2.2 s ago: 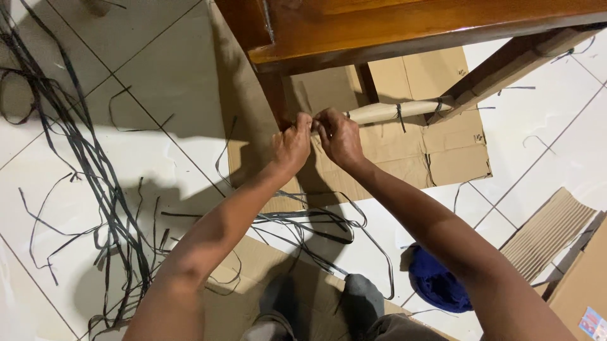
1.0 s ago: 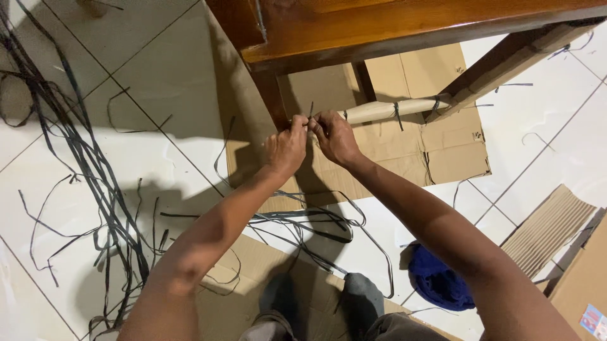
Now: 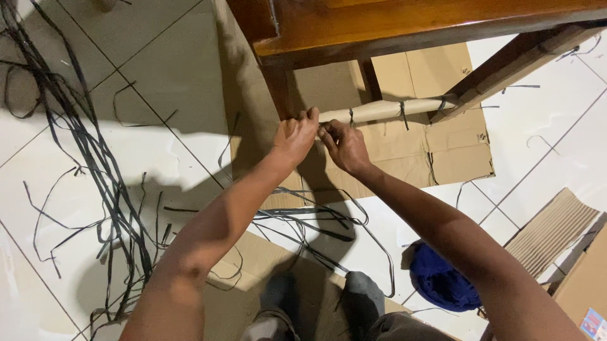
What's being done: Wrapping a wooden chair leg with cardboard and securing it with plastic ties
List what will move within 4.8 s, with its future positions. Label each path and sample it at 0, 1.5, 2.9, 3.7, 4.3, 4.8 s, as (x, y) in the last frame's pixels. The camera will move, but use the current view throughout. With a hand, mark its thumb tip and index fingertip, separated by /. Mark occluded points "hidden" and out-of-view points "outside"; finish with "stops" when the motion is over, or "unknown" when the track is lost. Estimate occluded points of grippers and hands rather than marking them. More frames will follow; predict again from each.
wooden chair: (384, 38) (384, 38) (377, 5) (366, 2) (360, 18) (360, 18)
black plastic tie: (318, 128) (379, 113) stops
left hand: (308, 124)/(309, 118) (249, 109)/(250, 99) (356, 65)/(338, 89) (399, 76)/(358, 112) (397, 207)/(396, 194) (390, 227)/(395, 217)
right hand: (321, 133)/(325, 135) (386, 121)/(413, 84) outside outside (431, 161)/(426, 152) (507, 266)/(511, 272)

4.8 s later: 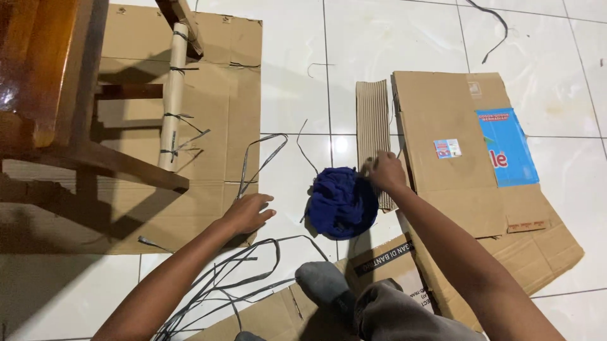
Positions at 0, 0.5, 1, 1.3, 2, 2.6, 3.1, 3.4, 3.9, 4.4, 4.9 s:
corrugated cardboard strip: (374, 137) (389, 143) (393, 100) (368, 43) (139, 164) (110, 164) (131, 151) (121, 142) (119, 131) (127, 128) (130, 137)
dark blue cloth: (342, 203) (342, 203) (342, 203) (342, 203) (342, 203) (342, 203) (342, 203) (342, 203) (353, 175) (366, 168) (350, 179)
black plastic tie: (301, 147) (301, 147) (301, 147) (301, 147) (301, 147) (301, 147) (301, 147) (301, 147) (301, 147) (301, 147) (313, 153)
left hand: (269, 213)/(271, 201) (259, 214)/(259, 205) (235, 197)/(238, 188) (220, 190)/(226, 184) (165, 187)/(149, 183) (157, 172)/(136, 177) (181, 156)/(148, 149) (175, 145)/(151, 140) (169, 139)/(143, 132) (165, 139)/(138, 133) (173, 146)/(146, 140)
right hand: (367, 163)/(375, 163) (372, 172)/(382, 170) (397, 120)/(396, 122) (358, 101)/(356, 81) (201, 171)/(193, 165) (169, 173)/(164, 158) (185, 172)/(190, 146) (276, 192)/(281, 179) (346, 187)/(337, 158) (371, 159)/(360, 140) (327, 164)/(326, 159)

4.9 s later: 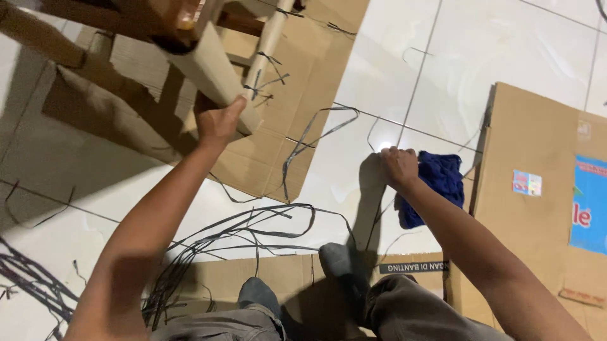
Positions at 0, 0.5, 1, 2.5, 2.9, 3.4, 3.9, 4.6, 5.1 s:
corrugated cardboard strip: (216, 78) (224, 84) (228, 83) (218, 85) (223, 93) (222, 96) (220, 96) (214, 97) (212, 96)
black plastic tie: (377, 150) (359, 121) (265, 72) hidden hidden hidden (207, 93) (206, 102) (207, 102)
left hand: (248, 99)/(225, 85) (259, 100)/(228, 89) (255, 109)/(226, 84) (246, 100)/(219, 69) (239, 109)/(231, 88) (199, 68)/(211, 58) (196, 101)/(198, 106) (199, 99)/(211, 107) (203, 95)/(211, 99)
right hand: (385, 166)/(385, 160) (356, 121)/(357, 123) (266, 74)/(263, 72) (218, 94)/(214, 57) (224, 100)/(213, 70) (219, 99)/(213, 71) (222, 95)/(217, 69) (216, 96)/(218, 70) (216, 97)/(220, 74)

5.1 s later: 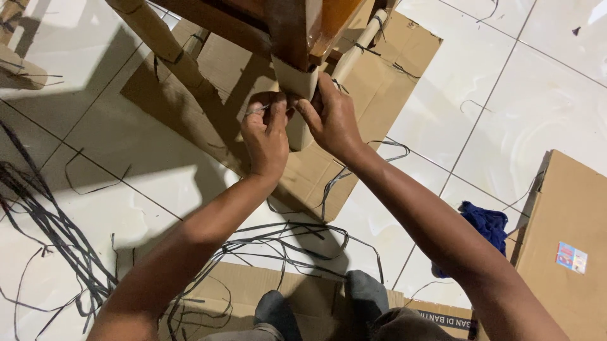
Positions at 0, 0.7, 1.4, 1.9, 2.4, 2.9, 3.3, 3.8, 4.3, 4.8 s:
black plastic tie: (285, 104) (297, 106) (302, 113) (299, 122) (292, 132) (284, 116) (289, 119) (293, 115) (299, 115) (299, 118)
left hand: (285, 98)/(288, 103) (290, 102)/(291, 101) (302, 103)/(301, 107) (302, 104)/(305, 106) (299, 122)/(298, 123) (287, 133)/(291, 134) (297, 137)/(297, 135) (288, 118)/(292, 117) (281, 106)/(283, 117) (296, 108)/(295, 111)
right hand: (297, 101)/(306, 82) (314, 114)/(310, 106) (309, 125)/(302, 120) (299, 143)/(295, 142) (294, 162)/(294, 163) (285, 111)/(286, 105) (289, 114)/(286, 112) (298, 124)/(299, 129) (306, 125)/(305, 129) (307, 132)/(307, 135)

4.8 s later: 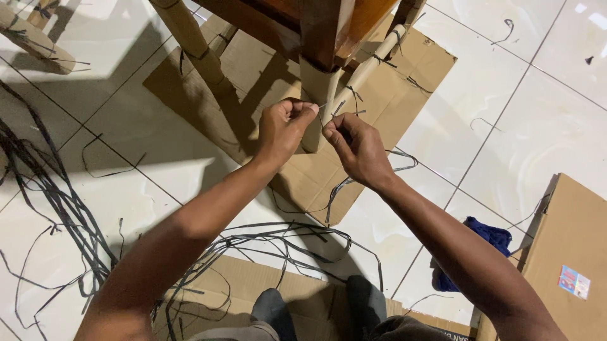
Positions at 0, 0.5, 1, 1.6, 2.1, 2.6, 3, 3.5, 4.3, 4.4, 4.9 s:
black plastic tie: (320, 118) (317, 119) (314, 109) (319, 115) (319, 113) (317, 110) (319, 109) (316, 114) (320, 114) (320, 113) (321, 106)
left hand: (317, 109)/(315, 113) (312, 108)/(310, 117) (310, 110)/(311, 116) (313, 119)/(314, 120) (311, 107)/(311, 112) stops
right hand: (326, 132)/(326, 135) (318, 125)/(323, 124) (319, 114)/(317, 120) (324, 119)/(323, 115) (321, 116)/(322, 113) (326, 111)/(326, 109) (327, 112)/(324, 108) (324, 121)/(323, 119) (327, 118)/(325, 120) (328, 117)/(325, 121) (335, 107)/(334, 105)

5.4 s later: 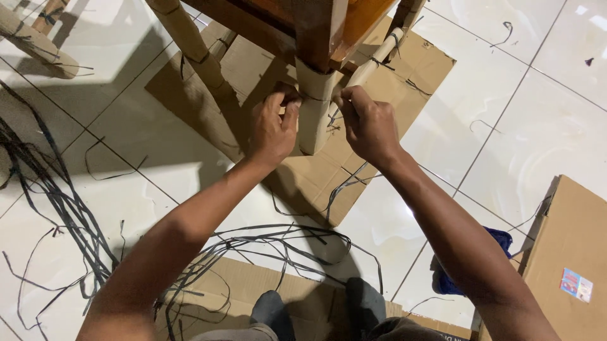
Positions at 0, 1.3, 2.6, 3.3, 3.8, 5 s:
left hand: (289, 100)/(290, 106) (308, 106)/(318, 109) (305, 104)/(308, 106) (310, 104)/(311, 105) (313, 111)/(321, 103) (310, 112)/(309, 111)
right hand: (341, 101)/(340, 99) (341, 97)/(340, 99) (336, 105)/(329, 103) (320, 114)/(315, 107) (321, 110)/(322, 110) (327, 111)/(328, 111)

